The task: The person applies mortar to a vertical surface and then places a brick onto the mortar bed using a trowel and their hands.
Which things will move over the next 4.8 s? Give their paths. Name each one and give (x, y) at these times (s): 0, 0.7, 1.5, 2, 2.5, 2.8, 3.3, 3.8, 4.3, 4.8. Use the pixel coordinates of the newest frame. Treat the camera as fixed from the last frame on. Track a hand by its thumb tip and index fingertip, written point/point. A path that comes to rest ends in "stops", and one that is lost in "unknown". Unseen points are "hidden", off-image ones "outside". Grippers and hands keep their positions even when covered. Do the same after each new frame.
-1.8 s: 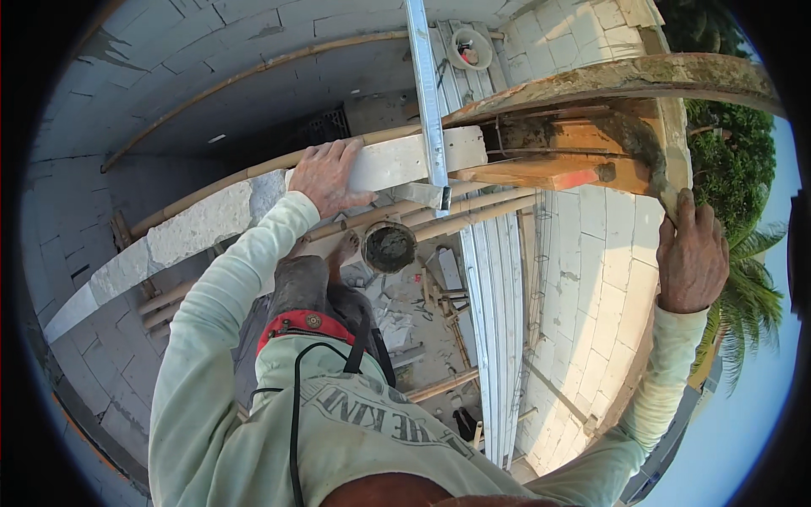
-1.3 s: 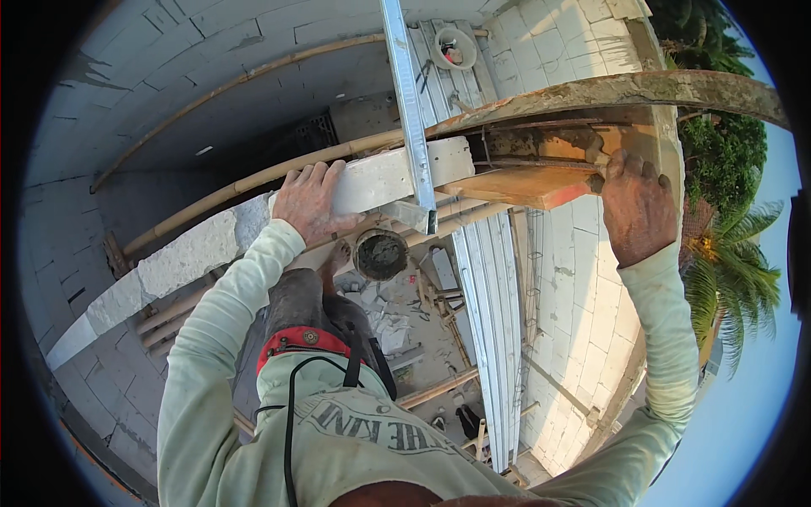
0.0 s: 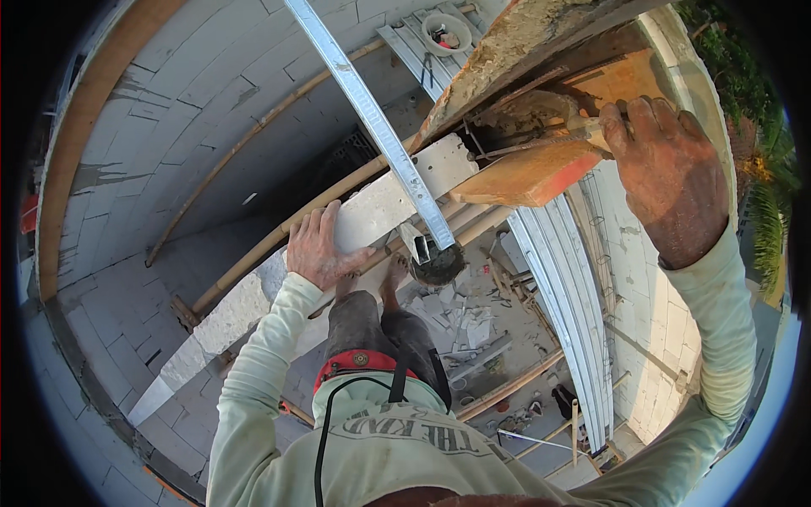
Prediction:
mortar trowel with wooden handle: (558, 114) (473, 231) (450, 261) (434, 266) (430, 266) (427, 271) (447, 284) (618, 281) (725, 130) (569, 267)
left hand: (369, 250)/(334, 200) (363, 243)/(328, 191) (325, 248)/(294, 200) (257, 238)/(225, 201) (246, 247)/(211, 202) (275, 245)/(235, 198) (356, 241)/(316, 207) (365, 240)/(331, 190) (370, 248)/(336, 195) (363, 242)/(327, 192)

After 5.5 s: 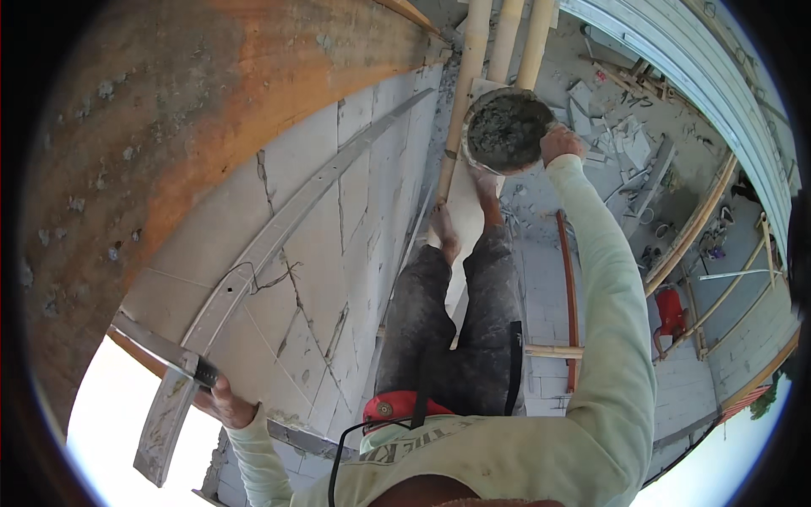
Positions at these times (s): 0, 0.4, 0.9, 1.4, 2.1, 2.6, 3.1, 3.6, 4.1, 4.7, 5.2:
mortar trowel with wooden handle: (542, 127) (526, 136) (511, 150) (506, 151) (540, 174) (710, 459) hidden hidden (642, 188) (528, 124) (511, 138)
left hand: (208, 372)/(208, 344) (209, 410)/(184, 382) (193, 426)/(175, 402) (205, 418)/(169, 404) (224, 358)/(198, 328) (246, 328)/(191, 296) (249, 334)/(193, 291) (253, 338)/(196, 295) (239, 337)/(193, 308) (240, 389)/(191, 371) (181, 420)/(171, 386)
right hand: (553, 141)/(555, 139) (540, 153)/(540, 152) (527, 168)/(531, 159) (525, 170)/(528, 156) (576, 221)/(580, 197) unknown

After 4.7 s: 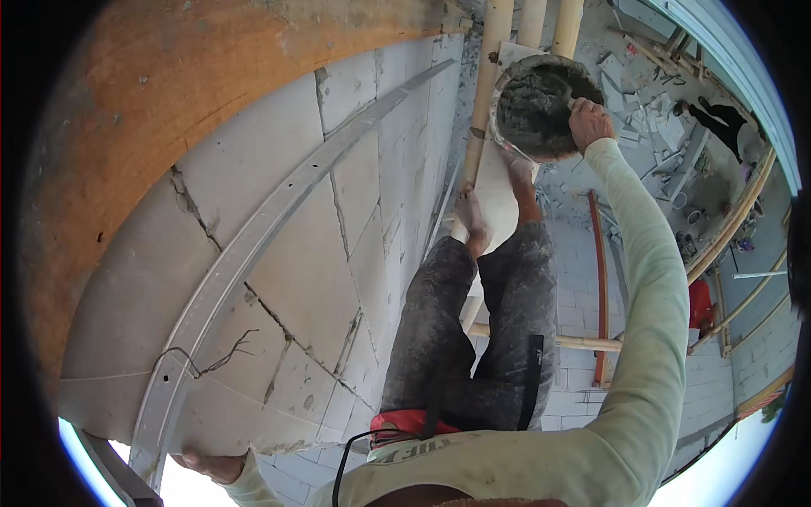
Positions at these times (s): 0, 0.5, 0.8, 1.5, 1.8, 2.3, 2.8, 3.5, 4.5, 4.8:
mortar trowel with wooden handle: (564, 99) (545, 115) (541, 129) (554, 148) (596, 193) hidden hidden (704, 212) (547, 130) (547, 132)
left hand: (229, 435)/(175, 418) (175, 462)/(167, 420) (176, 462)/(165, 422) (183, 438)/(176, 387) (196, 417)/(155, 366) (214, 403)/(162, 345) (218, 406)/(162, 346) (209, 400)/(161, 357) (176, 455)/(164, 420) (174, 464)/(171, 425)
right hand: (576, 110)/(581, 99) (569, 130)/(563, 123) (570, 148)/(571, 137) (591, 186)/(596, 171) (667, 280)/(672, 248) unknown

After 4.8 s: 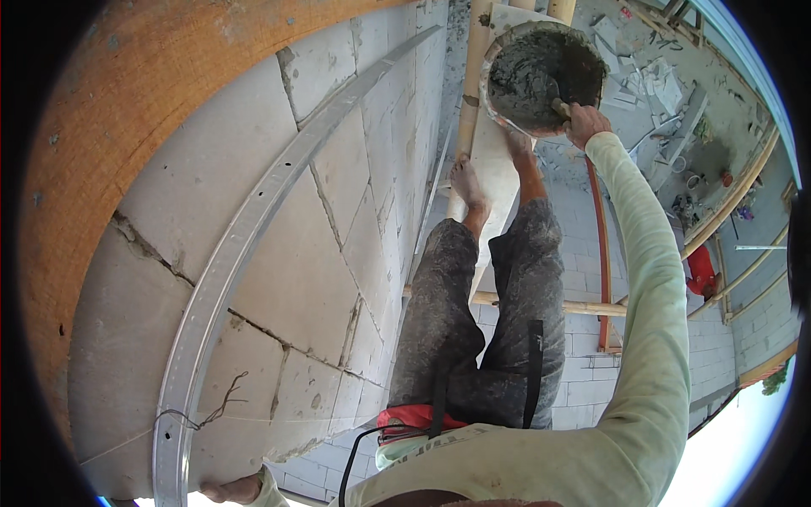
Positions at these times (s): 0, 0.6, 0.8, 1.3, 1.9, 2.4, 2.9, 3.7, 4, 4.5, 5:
mortar trowel with wooden handle: (550, 98) (524, 105) (525, 112) (583, 160) hidden hidden hidden (566, 65) (551, 82) (542, 90) (536, 96)
left hand: (196, 483)/(186, 442) (197, 482)/(177, 437) (197, 476)/(171, 434) (206, 457)/(158, 403) (216, 434)/(157, 372) (223, 436)/(160, 374) (214, 430)/(154, 383) (210, 470)/(175, 435) (195, 476)/(177, 438) (195, 483)/(181, 442) (186, 475)/(177, 436)
right hand: (567, 125)/(574, 114) (551, 137)/(556, 126) (557, 145)/(560, 133) (631, 243)/(637, 214) unknown

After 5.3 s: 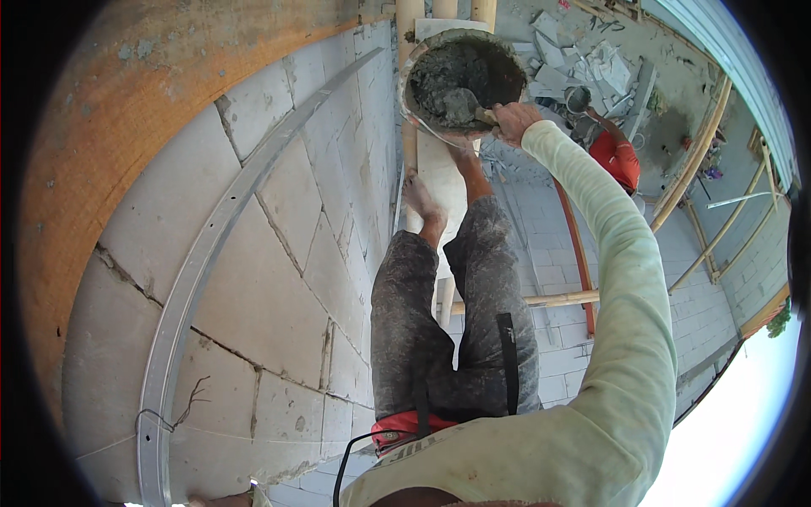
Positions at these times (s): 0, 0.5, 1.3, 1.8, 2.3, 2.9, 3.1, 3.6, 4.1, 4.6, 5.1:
mortar trowel with wooden handle: (468, 109) (465, 122) hidden hidden hidden (517, 96) (494, 77) (464, 92) (464, 107) (523, 133) hidden
left hand: (184, 491)/(171, 459) (184, 489)/(161, 452) (196, 438)/(147, 407) (201, 454)/(144, 403) (202, 450)/(148, 405) (202, 463)/(167, 428) (205, 480)/(181, 446) (208, 498)/(171, 481) (203, 496)/(177, 464) (192, 471)/(155, 428) (197, 440)/(142, 405)
right hand: (498, 126)/(503, 114) (508, 154)/(511, 140) unknown

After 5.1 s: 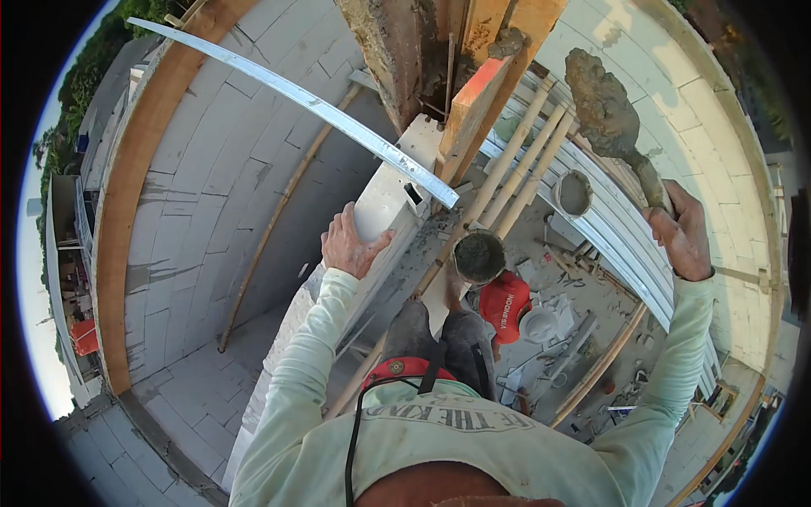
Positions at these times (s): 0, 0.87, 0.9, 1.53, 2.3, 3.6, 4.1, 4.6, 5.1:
mortar trowel with wooden handle: (613, 127) (571, 214) (565, 227) (510, 314) (503, 329) (551, 296) (501, 286) (488, 267) (561, 256)
mortar-stained pinkish bucket: (478, 256) (478, 256) (478, 256) (478, 256) (482, 263) (538, 277) (510, 274) (500, 252) (503, 254)
left hand: (391, 235)/(349, 203) (394, 230)/(350, 198) (392, 231)/(349, 198) (445, 268)/(429, 254) (460, 259)/(457, 257) (480, 294)/(483, 272) (444, 309)/(431, 304) (429, 283)/(417, 275) (438, 288)/(426, 282)
right hand: (650, 210)/(648, 199) (576, 270)/(585, 262) (566, 278)/(575, 273) (501, 341)/(507, 341) (494, 351)/(498, 355) (560, 323)/(570, 304) (511, 319)/(518, 301) (522, 319)/(528, 317) (617, 318)/(616, 317)

